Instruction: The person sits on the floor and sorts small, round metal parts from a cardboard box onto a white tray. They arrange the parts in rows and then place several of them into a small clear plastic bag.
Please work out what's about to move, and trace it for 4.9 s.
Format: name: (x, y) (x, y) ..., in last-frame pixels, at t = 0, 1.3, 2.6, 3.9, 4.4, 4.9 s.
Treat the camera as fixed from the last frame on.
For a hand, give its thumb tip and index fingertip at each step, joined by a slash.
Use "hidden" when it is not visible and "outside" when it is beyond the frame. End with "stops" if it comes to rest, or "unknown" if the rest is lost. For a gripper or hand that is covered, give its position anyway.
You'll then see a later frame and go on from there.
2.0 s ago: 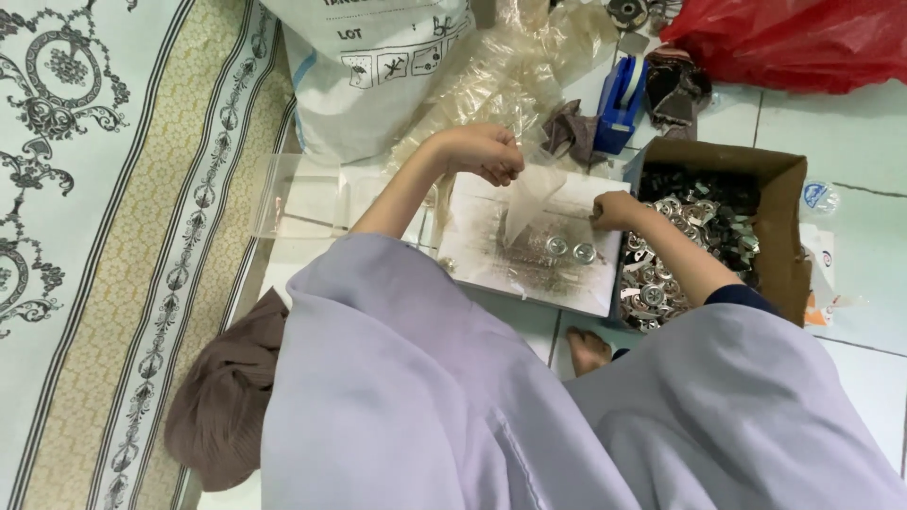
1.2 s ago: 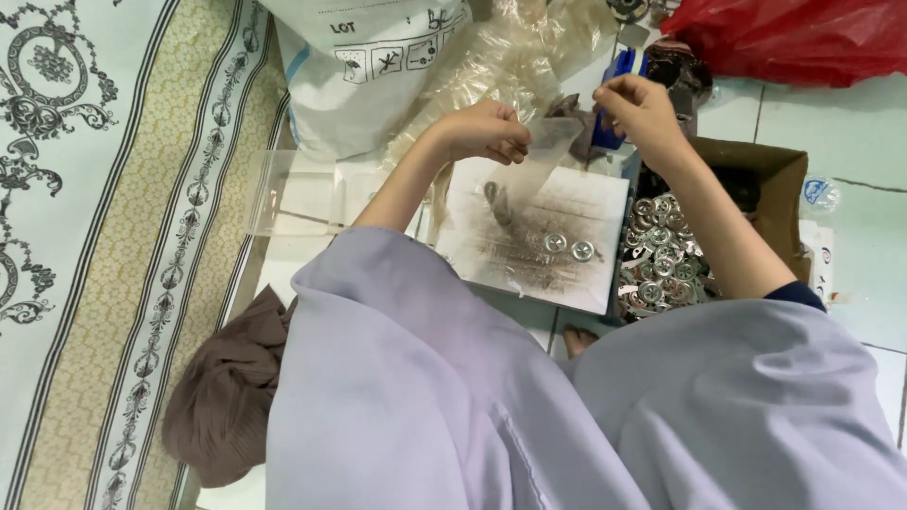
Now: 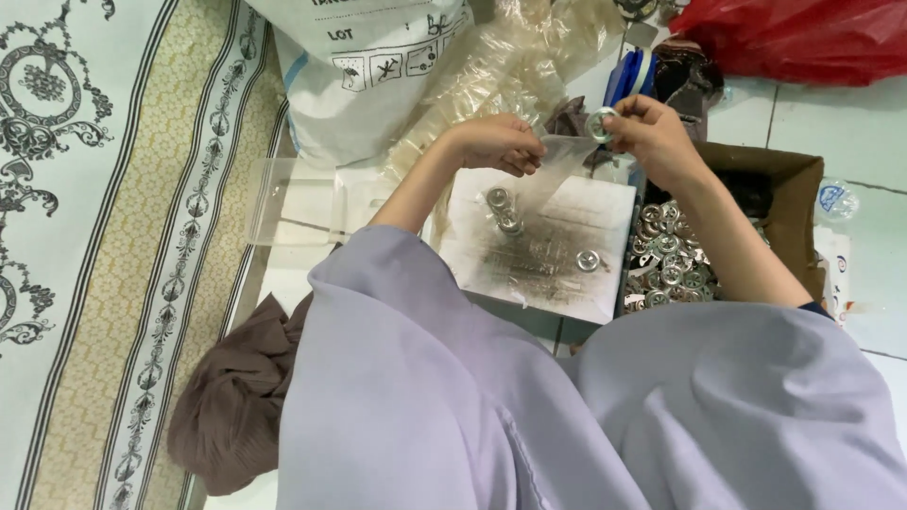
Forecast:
small clear plastic bag: (539, 180) (520, 171) (566, 122) (561, 142) (553, 136) (555, 145)
left hand: (545, 155)/(535, 156) (533, 163)/(523, 163) (563, 113)/(541, 110) (559, 137)/(561, 135) (545, 136)/(536, 138) (557, 105)/(576, 75)
right hand: (601, 122)/(612, 115) (589, 266)/(587, 241) (533, 193)/(547, 135) (572, 157)/(572, 144) (577, 151)/(584, 142) (567, 165)/(568, 171)

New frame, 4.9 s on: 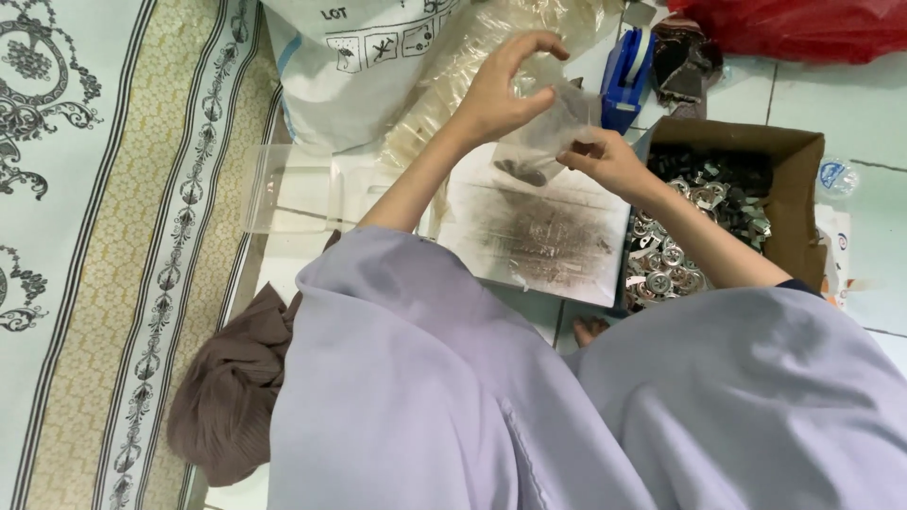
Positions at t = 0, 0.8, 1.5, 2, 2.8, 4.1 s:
small clear plastic bag: (544, 133) (548, 152) (525, 137) (531, 140) (534, 138) (535, 147)
left hand: (545, 91)/(565, 60) (575, 121)/(562, 121) (520, 89)/(523, 50) (523, 104)/(522, 109) (508, 113)/(518, 116) (512, 122)/(519, 122)
right hand: (557, 154)/(558, 160) (551, 158)/(564, 161) (548, 160)/(544, 163) (558, 138)/(553, 135) (592, 105)/(582, 98) (585, 128)/(576, 123)

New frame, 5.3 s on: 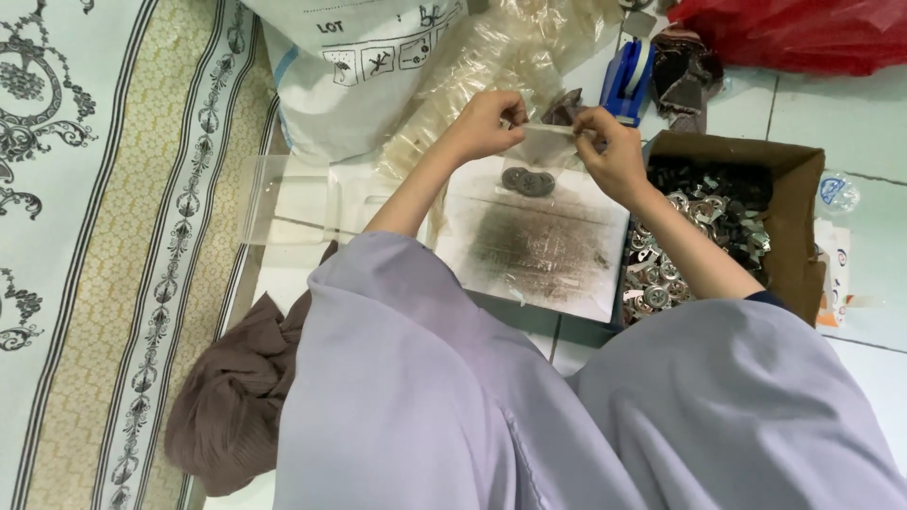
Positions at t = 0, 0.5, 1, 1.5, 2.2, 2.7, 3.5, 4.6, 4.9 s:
small clear plastic bag: (537, 159) (536, 160) (535, 167) (545, 155) (548, 145) (556, 142) (552, 149) (554, 161) (539, 200)
left hand: (517, 132)/(516, 129) (523, 138)/(522, 132) (521, 148)/(524, 142) (537, 151)/(547, 124) (543, 130)/(550, 95) (555, 128)/(562, 92) (547, 143)/(558, 150) (543, 199)/(556, 188) (526, 207)/(534, 210)
right hand: (579, 135)/(574, 132) (568, 140)/(570, 113) (570, 152)/(561, 148) (573, 145)/(577, 130) (604, 123)/(589, 121) (596, 138)/(597, 106) (583, 118)/(592, 115) (587, 121)/(592, 111) (570, 156)/(567, 165)

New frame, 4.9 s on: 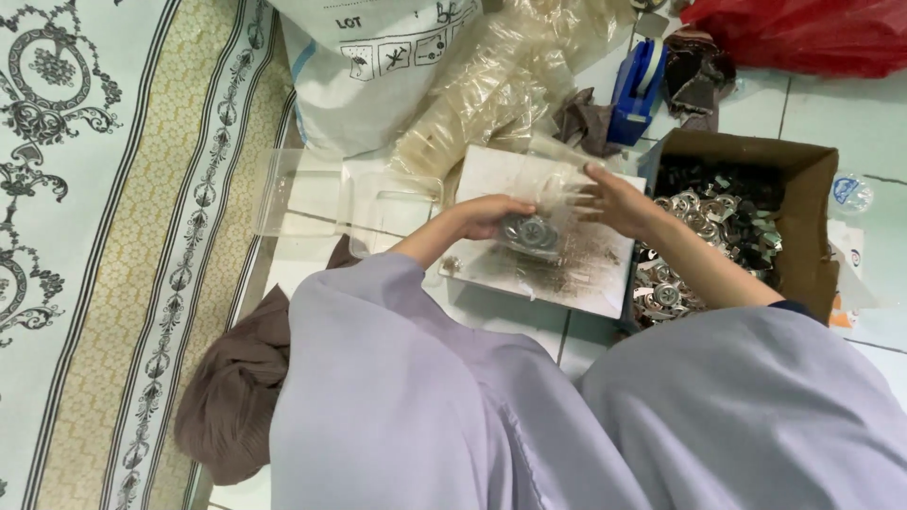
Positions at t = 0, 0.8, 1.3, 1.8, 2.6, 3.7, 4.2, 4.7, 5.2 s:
small clear plastic bag: (548, 203) (544, 216) (540, 208) (540, 204) (537, 210) (545, 200) (530, 202) stops
left hand: (536, 210)/(544, 213) (522, 223)/(509, 199) (519, 282)/(508, 273) (520, 286)/(528, 252) (516, 294)/(536, 248) (557, 267)/(551, 222) (532, 141)/(514, 109) (512, 134)/(516, 130) (516, 139)/(516, 134)
right hand: (582, 159)/(578, 169) (552, 207)/(549, 200) (489, 255)/(470, 226) (508, 249)/(491, 210) (541, 189)/(532, 162) (567, 148)/(570, 140) (563, 134)/(563, 124) (562, 142)/(560, 134) (560, 137)/(553, 135)

